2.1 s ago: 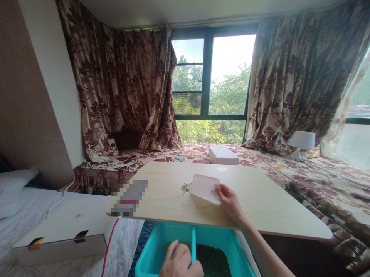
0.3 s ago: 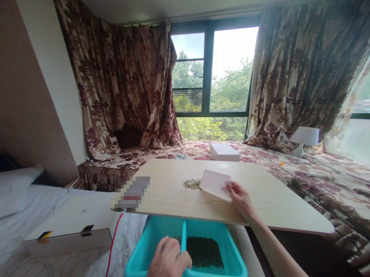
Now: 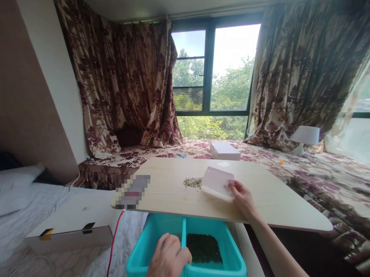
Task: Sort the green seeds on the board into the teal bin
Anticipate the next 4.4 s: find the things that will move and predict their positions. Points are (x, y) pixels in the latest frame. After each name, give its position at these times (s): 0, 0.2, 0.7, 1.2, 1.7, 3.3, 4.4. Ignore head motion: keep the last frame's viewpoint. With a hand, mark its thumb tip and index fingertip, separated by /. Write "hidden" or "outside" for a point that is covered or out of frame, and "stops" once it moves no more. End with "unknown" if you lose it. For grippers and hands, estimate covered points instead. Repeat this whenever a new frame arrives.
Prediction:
left hand: (196, 267)/(186, 263) (192, 264)/(185, 264) (187, 257)/(184, 261) (197, 273)/(185, 262) (192, 273)/(185, 262) (193, 268)/(181, 261) (190, 271)/(182, 262)

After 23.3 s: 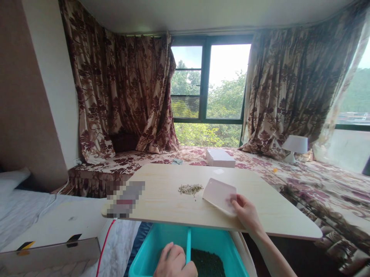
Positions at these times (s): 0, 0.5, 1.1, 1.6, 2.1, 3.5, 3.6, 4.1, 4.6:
white plastic tray: (220, 196) (211, 195) (210, 192) (207, 193) (206, 194) (200, 211) (204, 209) (220, 190) (221, 190)
teal two-compartment bin: hidden (189, 258) (189, 257) (179, 257) (173, 254) (165, 254) (168, 254) (185, 268) outside
right hand: (231, 197)/(229, 196) (222, 196)/(219, 194) (219, 192)/(217, 191) (216, 191)/(215, 191) (217, 193)/(215, 194) (212, 205)/(211, 207) (216, 202)/(214, 203) (232, 194)/(229, 192) (231, 194)/(230, 191)

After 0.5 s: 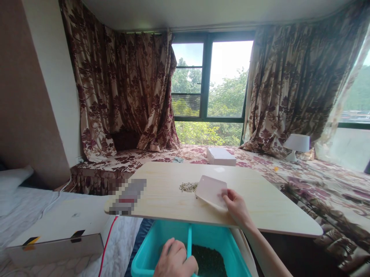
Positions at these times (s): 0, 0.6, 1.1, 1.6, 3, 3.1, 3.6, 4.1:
white plastic tray: (212, 192) (211, 190) (208, 190) (207, 192) (201, 209) (205, 206) (221, 188) (222, 188)
teal two-compartment bin: (190, 254) (190, 253) (181, 253) (174, 249) (167, 249) (169, 250) (186, 263) (200, 275)
left hand: (193, 263)/(191, 268) (193, 267)/(190, 268) (180, 262)/(181, 266) (186, 275)/(176, 262) (175, 268)/(170, 259) (177, 271)/(174, 259) outside/(192, 271) outside
right hand: (223, 193)/(220, 191) (220, 190)/(218, 189) (217, 188)/(216, 189) (218, 191)/(216, 191) (213, 202)/(212, 204) (217, 200)/(215, 200) (233, 192)/(230, 189) (232, 192)/(230, 189)

